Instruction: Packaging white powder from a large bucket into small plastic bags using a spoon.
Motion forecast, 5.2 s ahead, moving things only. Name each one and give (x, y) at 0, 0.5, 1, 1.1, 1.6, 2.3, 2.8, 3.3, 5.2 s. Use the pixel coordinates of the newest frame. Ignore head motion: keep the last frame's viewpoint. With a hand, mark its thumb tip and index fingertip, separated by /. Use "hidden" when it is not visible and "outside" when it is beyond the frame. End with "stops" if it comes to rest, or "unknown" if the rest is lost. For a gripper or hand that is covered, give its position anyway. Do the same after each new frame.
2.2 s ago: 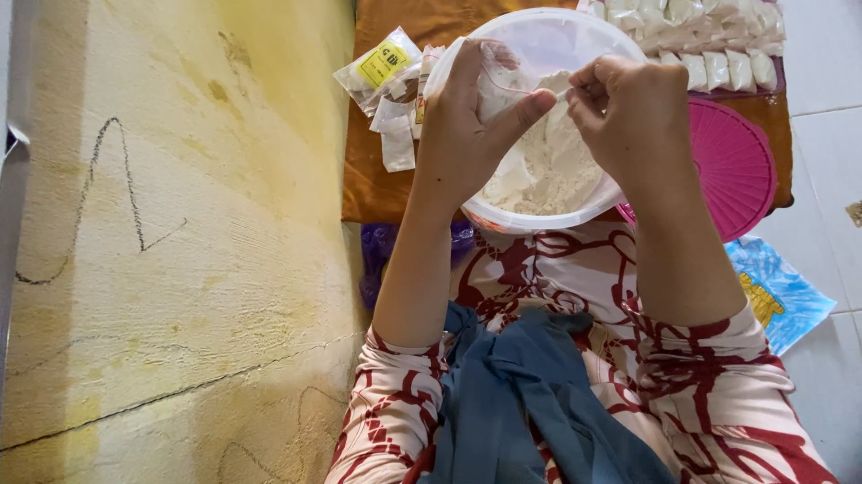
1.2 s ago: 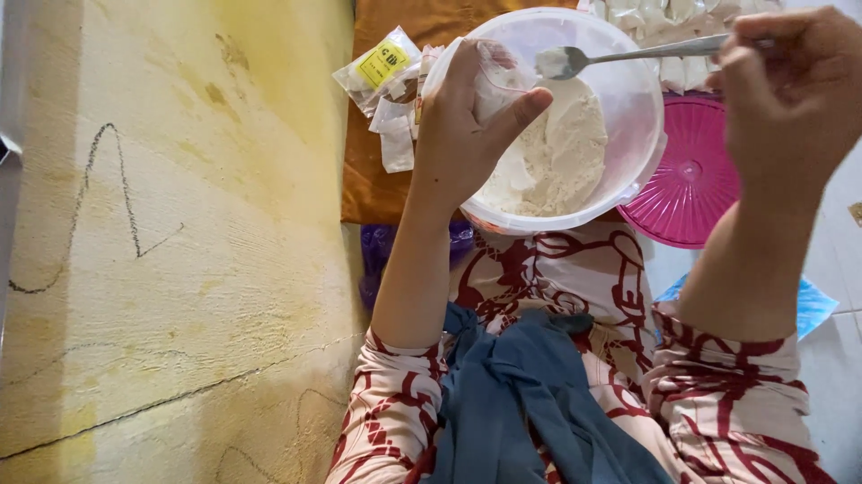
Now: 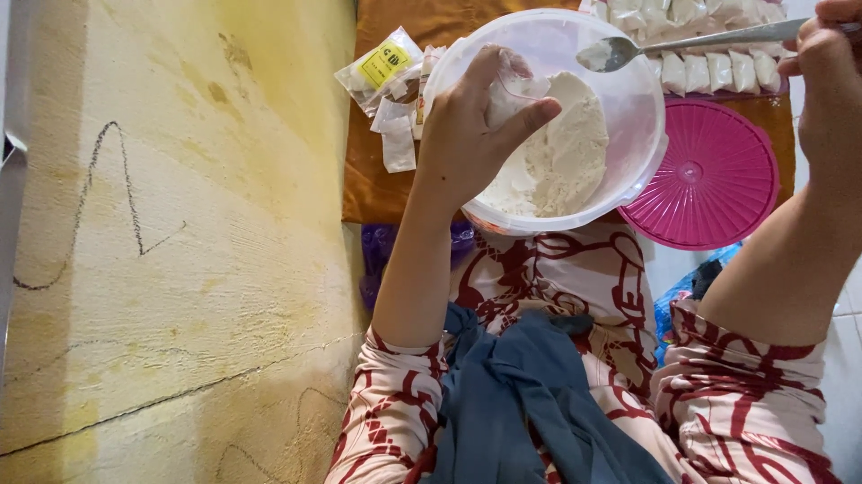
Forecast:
long metal spoon: (707, 40) (707, 39) (703, 49) (675, 76) (732, 51) (559, 105) (562, 92) (575, 82) (661, 95)
small clear zip bag of powder: (512, 94) (513, 94) (521, 99) (521, 102) (512, 92) (500, 89) (500, 87) (493, 85) (517, 104)
left hand: (557, 112)/(513, 67) (560, 112)/(519, 73) (563, 122)/(514, 59) (564, 122)/(512, 60) (554, 105)/(519, 64) (552, 101)/(510, 72) (549, 100)/(507, 70) (545, 95)/(505, 66) (566, 126)/(519, 71)
right hand: (818, 31)/(796, 30) (829, 24)/(809, 8) (838, 87)/(804, 108) (785, 88)/(798, 90) (851, 155)/(837, 120) (573, 102)/(578, 91) (576, 96)/(582, 73) (592, 90)/(597, 69) (765, 99)/(774, 104)

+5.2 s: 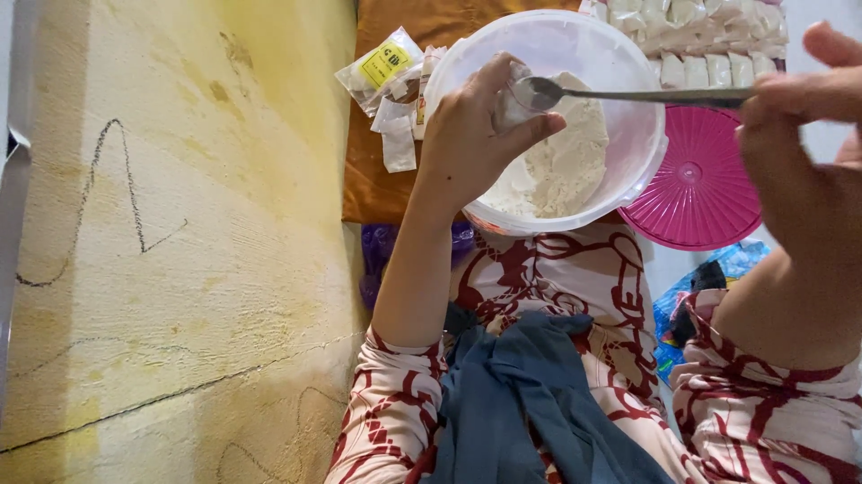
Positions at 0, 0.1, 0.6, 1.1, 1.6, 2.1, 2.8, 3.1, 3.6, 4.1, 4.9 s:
long metal spoon: (660, 95) (646, 111) (723, 62) (563, 96) (549, 118) (537, 137) (525, 143) (528, 140) (533, 143) (534, 134) (676, 73)
small clear zip bag of powder: (519, 104) (520, 104) (511, 94) (495, 79) (499, 83) (501, 86) (501, 91) stops
left hand: (566, 126)/(521, 72) (568, 128)/(525, 83) (547, 99)/(523, 61) (536, 90)/(502, 36) (545, 91)/(512, 31) (546, 96)/(516, 39) (546, 102)/(516, 39) stops
right hand: (763, 100)/(771, 104) (726, 118)/(730, 134) (834, 156)/(821, 131) (588, 85)/(584, 79) (570, 100)/(570, 95) (554, 124)/(549, 112) (539, 139)/(534, 128) (546, 132)/(547, 122) (547, 129)/(547, 126) (555, 119)/(551, 110) (770, 53)/(782, 41)

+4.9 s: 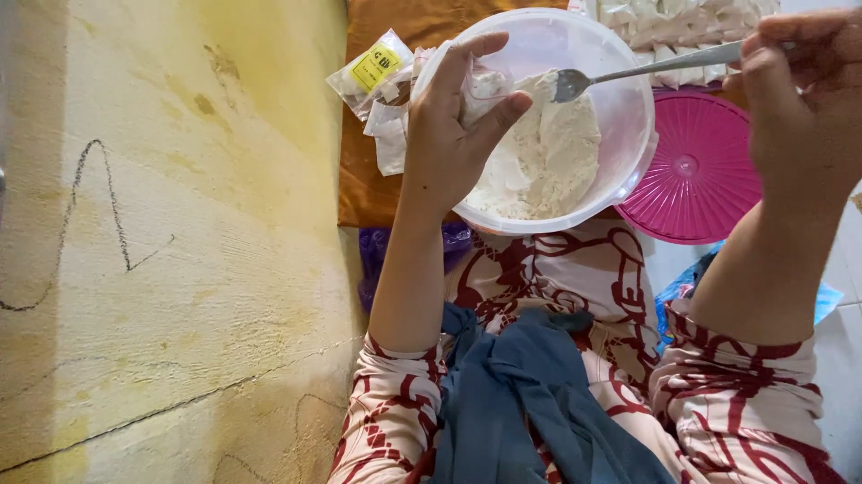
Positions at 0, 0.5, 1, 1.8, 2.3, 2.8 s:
long metal spoon: (667, 65) (690, 57) (691, 58) (694, 60) (585, 106) (581, 122)
small clear zip bag of powder: (485, 93) (491, 97) (508, 109) (501, 100) (500, 94) (515, 79)
left hand: (532, 103)/(501, 42) (538, 109)/(509, 48) (553, 135)/(525, 53) (545, 118)/(508, 78) (542, 114)/(501, 64) (560, 106)/(523, 53)
right hand: (765, 40)/(776, 27) (813, 39)/(804, 23) unknown

